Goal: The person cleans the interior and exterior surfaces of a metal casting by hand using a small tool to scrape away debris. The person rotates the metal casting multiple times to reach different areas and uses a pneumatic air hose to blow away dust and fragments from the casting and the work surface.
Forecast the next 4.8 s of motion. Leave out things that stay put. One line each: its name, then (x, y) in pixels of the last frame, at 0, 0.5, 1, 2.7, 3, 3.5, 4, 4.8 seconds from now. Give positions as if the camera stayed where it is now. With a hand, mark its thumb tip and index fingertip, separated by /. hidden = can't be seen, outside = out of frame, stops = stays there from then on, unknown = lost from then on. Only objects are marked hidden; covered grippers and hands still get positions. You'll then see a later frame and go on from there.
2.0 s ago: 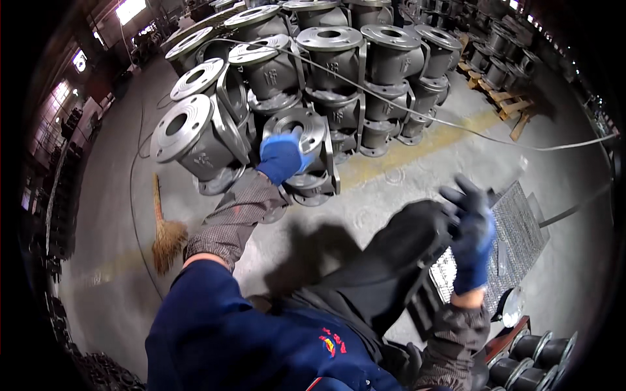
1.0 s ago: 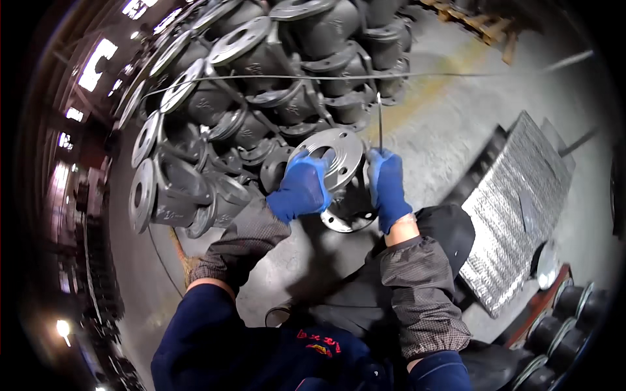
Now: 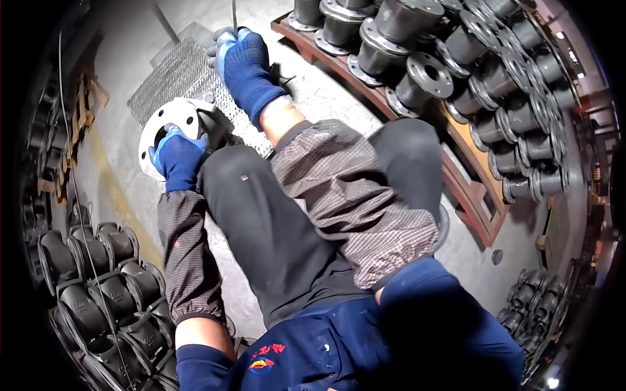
gray flanged metal valve casting: (186, 137) (183, 149) (184, 160) (187, 155) (200, 158) (212, 157) stops
thin metal scraper tool: (236, 29) (224, 68) (182, 66) (216, 84) (234, 91) (271, 92) (295, 152) (288, 165)
left hand: (198, 141)/(165, 130) (188, 163)/(162, 133) (192, 186)/(168, 151) (144, 148)/(151, 153) (161, 151)/(162, 158) (183, 135)/(183, 147) (180, 136)/(178, 132) (174, 141)/(173, 145)
right hand: (222, 42)/(217, 45) (217, 91)/(212, 91) (175, 61)/(191, 98) (209, 81)/(214, 98) (224, 88)/(228, 98) (253, 84)/(252, 83) (314, 158)/(285, 148) (305, 168)/(273, 157)

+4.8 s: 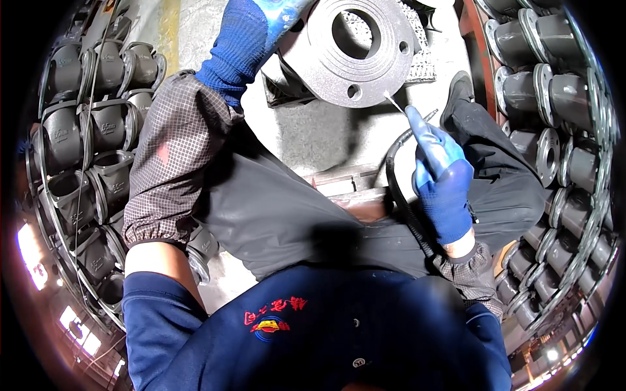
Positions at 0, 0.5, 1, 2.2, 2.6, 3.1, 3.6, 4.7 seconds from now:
gray flanged metal valve casting: (344, 49) (341, 48) (345, 48) (316, 46) (298, 41) (279, 45) (285, 50) (251, 69)
thin metal scraper tool: (419, 132) (424, 124) (428, 123) (420, 55) (391, 54) (367, 49) (393, 50) (342, 65)
left hand: outside outside outside outside outside (316, 56)/(250, 5) (224, 57)/(214, 45) (176, 78)/(190, 60)
right hand: (428, 148)/(415, 112) (431, 143)/(418, 107) (438, 141)/(425, 107) (405, 26)/(386, 5) (371, 14)/(353, 10) (344, 0)/(325, 3) (370, 11)/(360, 23) (318, 19)/(308, 32)

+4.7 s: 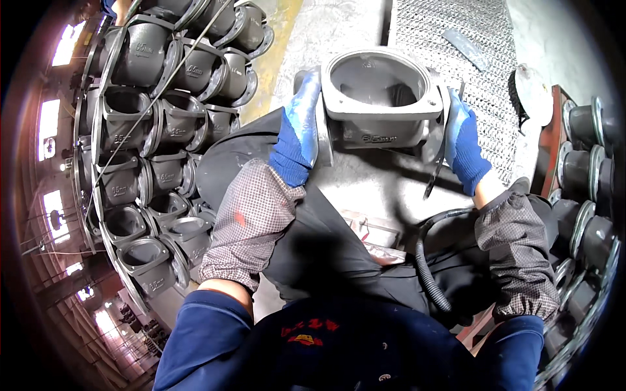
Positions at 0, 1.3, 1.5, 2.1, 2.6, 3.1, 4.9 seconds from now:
gray flanged metal valve casting: (378, 106) (424, 118) (424, 118) (423, 120) (425, 120) (416, 120) (427, 93)
thin metal scraper tool: (448, 142) (501, 100) (501, 98) (501, 97) (497, 74) (483, 83) (457, 162)
left hand: (310, 74)/(327, 63) (405, 85)/(389, 47) (404, 86)/(389, 47) (405, 89)/(390, 48) (408, 91)/(392, 48) (404, 93)/(389, 50) (392, 59)/(395, 40)
right hand: (449, 91)/(433, 95) (472, 89)/(457, 63) (472, 88)/(455, 61) (471, 85)/(456, 64) (471, 62)/(470, 42) (432, 81)/(458, 55) (477, 114)/(461, 107)

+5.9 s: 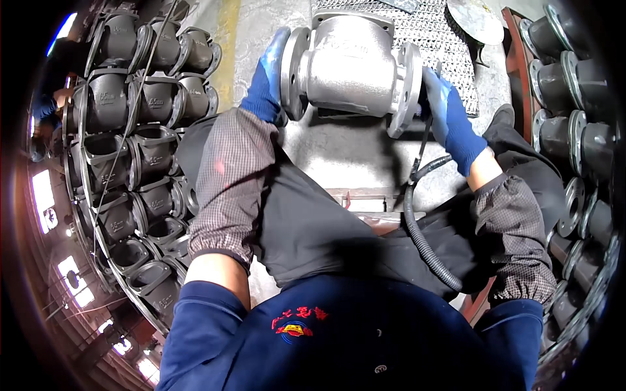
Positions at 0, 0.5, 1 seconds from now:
gray flanged metal valve casting: (352, 70) (360, 67) (339, 69)
thin metal scraper tool: (429, 119) (455, 181) (456, 51)
left hand: (292, 39)/(307, 32) (317, 36)/(300, 36) (380, 85)/(377, 53)
right hand: (421, 70)/(409, 73) (450, 154)/(442, 145) (461, 58)/(443, 41)

